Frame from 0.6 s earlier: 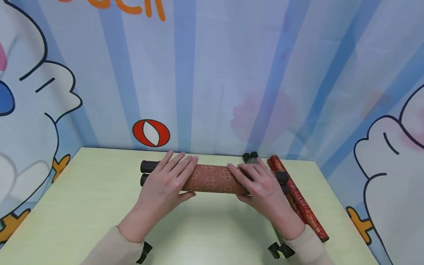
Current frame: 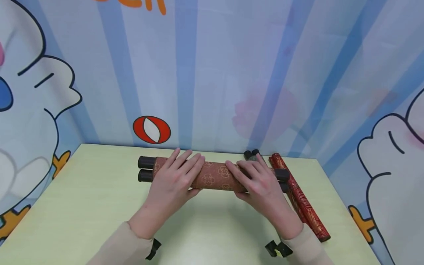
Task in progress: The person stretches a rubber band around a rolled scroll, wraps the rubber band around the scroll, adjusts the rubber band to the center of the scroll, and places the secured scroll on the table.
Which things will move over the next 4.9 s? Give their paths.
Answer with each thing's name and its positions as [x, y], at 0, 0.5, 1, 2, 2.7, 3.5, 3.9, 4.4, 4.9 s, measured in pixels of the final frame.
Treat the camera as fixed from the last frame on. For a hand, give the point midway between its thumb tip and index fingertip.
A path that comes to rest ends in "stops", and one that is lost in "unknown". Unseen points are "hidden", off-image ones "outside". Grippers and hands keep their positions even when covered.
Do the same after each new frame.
reddish-brown patterned scroll with black ends: [213, 176] [215, 176] [212, 176] [204, 174] [204, 175] [206, 172] [208, 178] [207, 177] [204, 184]
left hand: [202, 172] [201, 171] [198, 172] [193, 171] [192, 171] [202, 170] [199, 174] [202, 174] [204, 181]
right hand: [228, 175] [229, 174] [226, 174] [231, 173] [230, 173] [236, 172] [237, 176] [235, 177] [231, 182]

